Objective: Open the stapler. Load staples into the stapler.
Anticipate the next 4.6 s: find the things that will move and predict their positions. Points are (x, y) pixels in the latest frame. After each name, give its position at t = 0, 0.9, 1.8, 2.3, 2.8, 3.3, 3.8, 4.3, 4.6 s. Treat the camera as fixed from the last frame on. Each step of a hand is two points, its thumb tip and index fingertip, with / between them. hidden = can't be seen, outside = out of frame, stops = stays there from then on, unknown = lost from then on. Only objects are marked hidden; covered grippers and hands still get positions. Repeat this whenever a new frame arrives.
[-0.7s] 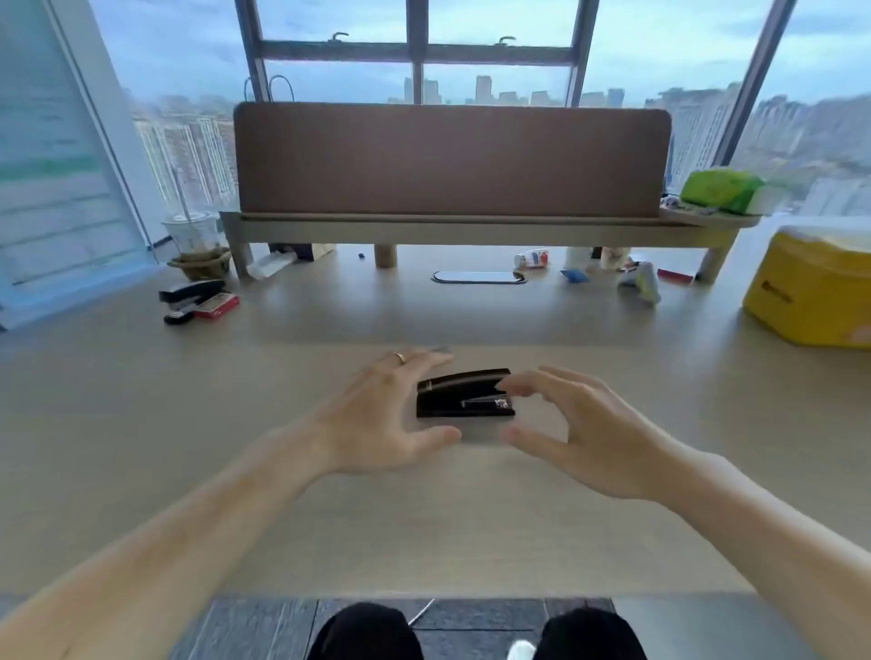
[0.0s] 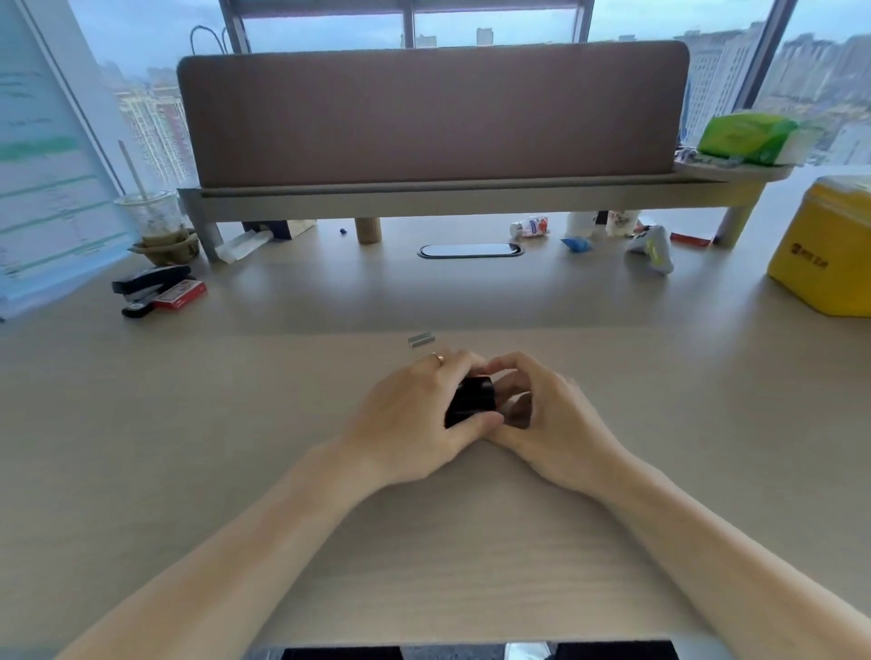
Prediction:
black stapler: (470, 400) (428, 410) (428, 407) (428, 407) (428, 407) (428, 407) (428, 407) (435, 412) (438, 414)
silver strip of staples: (422, 339) (422, 339) (428, 325) (445, 345) (451, 339) (450, 336) (453, 353) (459, 388) (460, 389)
left hand: (498, 411)/(486, 371) (392, 415)/(389, 396) (412, 330)/(419, 317) (448, 353)/(457, 334) (435, 336)/(442, 341) (444, 346)/(442, 339) (443, 359)/(440, 353) (451, 392)/(453, 386) (451, 393)/(453, 387)
right hand: (475, 424)/(481, 379) (479, 420)/(480, 400) (490, 356)/(485, 364) (457, 339)/(453, 341) (459, 342)/(462, 341) (459, 346)/(457, 340) (461, 404)/(464, 374) (468, 407)/(472, 395) (467, 406)/(471, 394)

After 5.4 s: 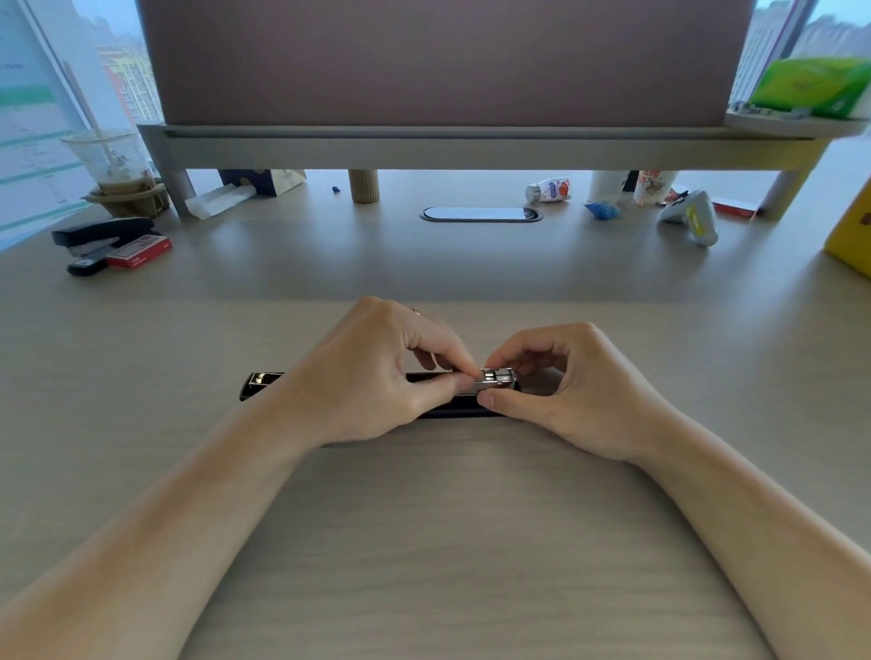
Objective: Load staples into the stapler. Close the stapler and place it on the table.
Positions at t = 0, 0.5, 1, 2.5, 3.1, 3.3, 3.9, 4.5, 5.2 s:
black stapler: (449, 401) (447, 389) (444, 388) (446, 386) (472, 395) (473, 395) (446, 368) (414, 255) (422, 216)
left hand: (467, 383)/(484, 377) (466, 394)/(451, 381) (461, 401)/(452, 365) (511, 301)/(493, 356) (485, 315)/(473, 338) (491, 316)/(477, 347) (429, 388)/(404, 360) (406, 269)/(385, 247) (416, 228)/(399, 210)
right hand: (480, 394)/(485, 379) (483, 394)/(487, 378) (483, 394)/(488, 378) (475, 404)/(490, 334) (472, 408)/(498, 304) (475, 407)/(493, 316) (504, 409)/(504, 327) (473, 339)/(476, 291) (469, 319)/(463, 275)

